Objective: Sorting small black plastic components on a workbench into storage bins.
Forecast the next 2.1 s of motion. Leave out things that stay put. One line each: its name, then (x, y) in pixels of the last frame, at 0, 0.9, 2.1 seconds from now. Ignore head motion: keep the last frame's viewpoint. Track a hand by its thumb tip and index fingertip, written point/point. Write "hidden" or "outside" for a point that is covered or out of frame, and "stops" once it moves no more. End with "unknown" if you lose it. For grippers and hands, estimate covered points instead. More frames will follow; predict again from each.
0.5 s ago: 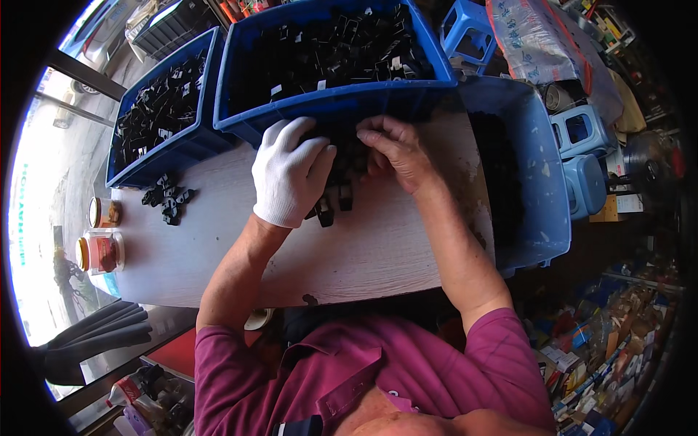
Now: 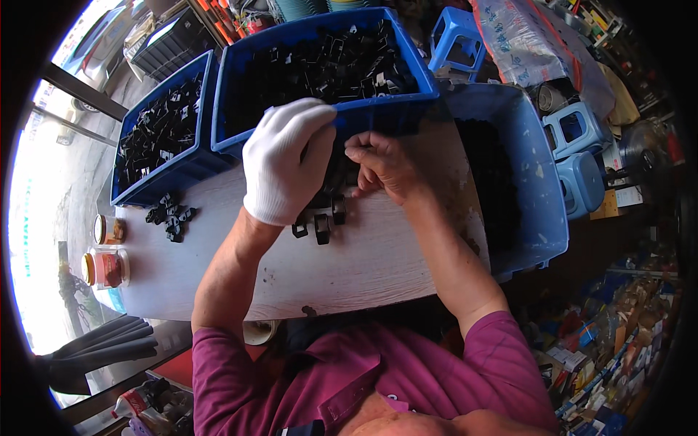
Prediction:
left hand: (326, 126)/(331, 109) (359, 92)/(365, 69) (345, 80)/(348, 69)

